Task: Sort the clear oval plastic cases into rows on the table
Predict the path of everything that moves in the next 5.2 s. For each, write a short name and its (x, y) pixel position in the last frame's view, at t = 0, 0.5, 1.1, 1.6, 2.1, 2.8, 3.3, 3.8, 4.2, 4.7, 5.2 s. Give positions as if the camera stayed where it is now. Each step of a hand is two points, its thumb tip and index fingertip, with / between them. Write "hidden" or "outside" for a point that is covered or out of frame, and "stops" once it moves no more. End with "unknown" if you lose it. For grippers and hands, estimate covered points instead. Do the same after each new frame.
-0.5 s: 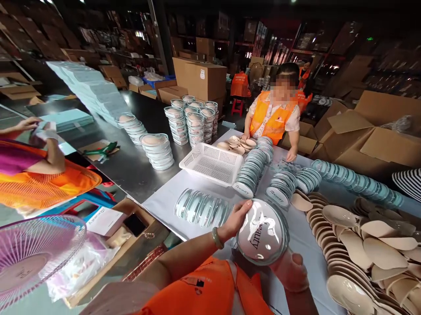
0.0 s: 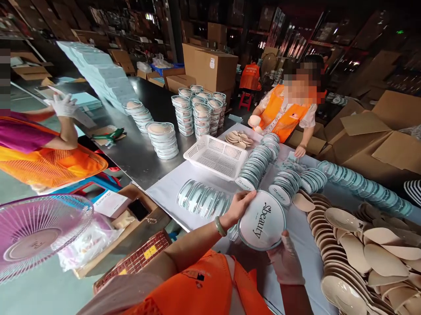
stack of clear oval cases: (262, 220) (276, 225) (307, 245) (292, 228) (282, 217) hidden hidden hidden hidden hidden hidden
clear oval case with lettering: hidden hidden hidden hidden hidden (272, 244) (282, 245) (271, 231) (268, 220) stops
left hand: (258, 188)/(257, 197) (269, 195)/(265, 201) (297, 226)/(293, 217) unknown
right hand: (282, 223)/(269, 216) (298, 234)/(281, 229) (323, 247)/(316, 239) unknown

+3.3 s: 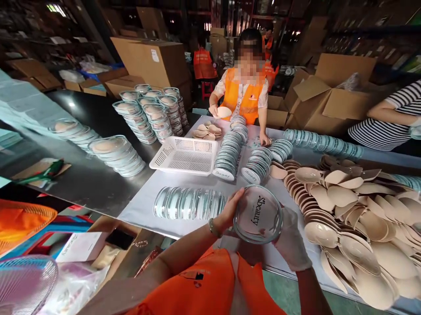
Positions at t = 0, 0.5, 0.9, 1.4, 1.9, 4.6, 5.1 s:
clear oval case with lettering: (258, 215) (245, 207) (241, 199) (241, 198) (242, 200) (234, 204) (237, 205)
left hand: (243, 188)/(250, 194) (226, 194)/(229, 189) (215, 186)/(221, 184) (218, 182)/(225, 181) (218, 186)/(226, 184) (214, 188)/(225, 187) (215, 187)/(223, 187)
right hand: (268, 223)/(277, 207) (254, 212)/(251, 206) (250, 203)/(251, 195) (250, 197)/(250, 192) (250, 199)/(254, 190) (250, 215)/(251, 197) (248, 212)/(253, 200)

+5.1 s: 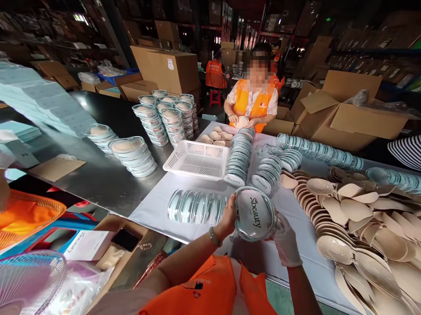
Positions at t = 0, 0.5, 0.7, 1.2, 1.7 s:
clear oval case with lettering: (254, 214) (256, 218) (254, 241) (259, 237) (260, 245)
left hand: (232, 194)/(238, 194) (244, 202)/(241, 194) (238, 224)/(250, 206) (245, 227)/(248, 201) (250, 236)/(248, 215)
right hand: (267, 222)/(269, 210) (272, 217)/(270, 211) (269, 227)/(267, 220) (276, 229)/(277, 223) (272, 241)/(272, 224)

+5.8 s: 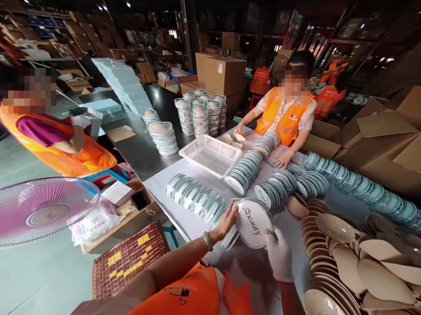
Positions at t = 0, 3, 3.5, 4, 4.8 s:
stack of clear oval cases: (254, 224) (226, 221) (223, 216) (277, 230) (285, 210)
left hand: (237, 207)/(236, 200) (235, 192)/(240, 203) unknown
right hand: (267, 227)/(266, 228) (232, 246)/(230, 227) (215, 242)/(212, 240) (283, 250)/(283, 242) (227, 211)/(231, 206)

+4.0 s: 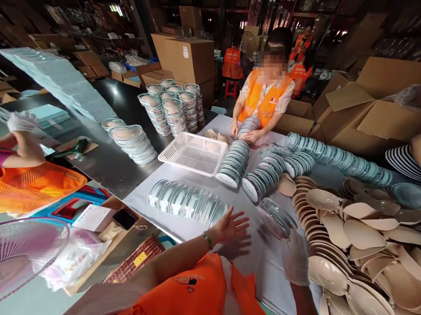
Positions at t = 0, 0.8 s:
stack of clear oval cases: (276, 219) (281, 197)
left hand: (235, 205)/(245, 213) (219, 217)/(220, 199)
right hand: (284, 235)/(283, 226) (225, 209)/(227, 203)

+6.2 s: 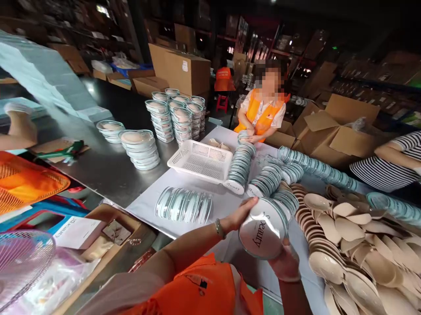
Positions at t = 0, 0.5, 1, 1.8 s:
stack of clear oval cases: (262, 229) (251, 219) stops
left hand: (259, 197)/(263, 206) (238, 192)/(247, 197) unknown

